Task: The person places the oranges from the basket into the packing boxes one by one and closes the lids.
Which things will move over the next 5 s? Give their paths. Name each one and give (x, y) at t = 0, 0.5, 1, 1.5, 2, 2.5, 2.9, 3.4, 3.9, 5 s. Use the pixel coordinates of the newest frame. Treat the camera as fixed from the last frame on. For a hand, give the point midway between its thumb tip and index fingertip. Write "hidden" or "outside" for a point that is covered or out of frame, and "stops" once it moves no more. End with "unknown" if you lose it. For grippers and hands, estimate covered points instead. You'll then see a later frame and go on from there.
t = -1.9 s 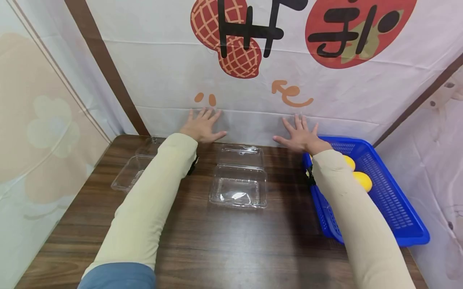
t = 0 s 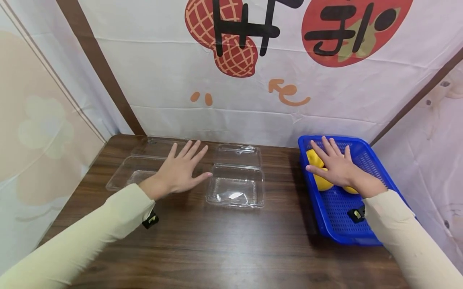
yellow orange: (351, 189) (351, 189) (351, 189) (351, 189) (351, 189) (349, 179) (350, 182) (348, 184) (345, 183) (344, 193)

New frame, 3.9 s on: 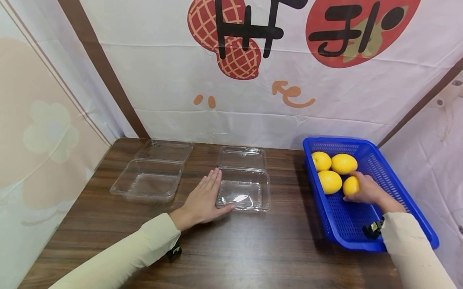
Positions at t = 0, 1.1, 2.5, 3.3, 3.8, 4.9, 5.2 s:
yellow orange: (352, 187) (352, 197) (346, 184) (338, 178) (332, 175) (312, 174) (304, 174)
right hand: (338, 185) (337, 196) (328, 184) (320, 178) (315, 174) (295, 174) (289, 174)

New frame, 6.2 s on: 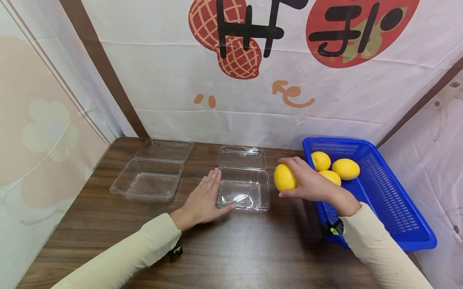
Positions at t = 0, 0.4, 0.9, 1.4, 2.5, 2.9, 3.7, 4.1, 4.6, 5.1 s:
yellow orange: (285, 177) (276, 179) (266, 179) (258, 180) (242, 183) (237, 186) (237, 189) (237, 191) (233, 190) (228, 190)
right hand: (269, 178) (261, 180) (251, 180) (243, 182) (227, 184) (223, 187) (222, 187) (224, 185) (220, 184) (215, 186)

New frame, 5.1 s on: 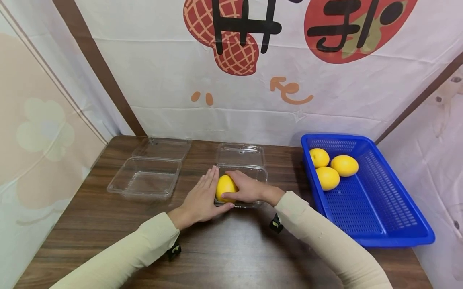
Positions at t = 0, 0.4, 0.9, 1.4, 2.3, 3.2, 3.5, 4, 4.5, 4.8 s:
right hand: (213, 185) (213, 184) (215, 183) (216, 181) (224, 179) (228, 180) (231, 180) (236, 174) unknown

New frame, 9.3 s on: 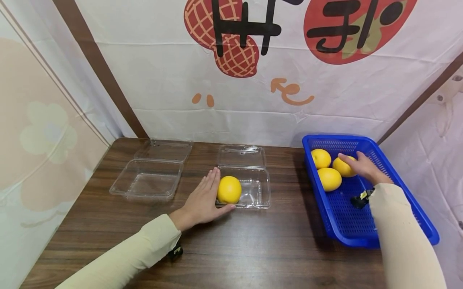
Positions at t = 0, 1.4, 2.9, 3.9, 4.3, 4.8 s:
right hand: (341, 152) (333, 164) (330, 170) (336, 172) (338, 169) (339, 167)

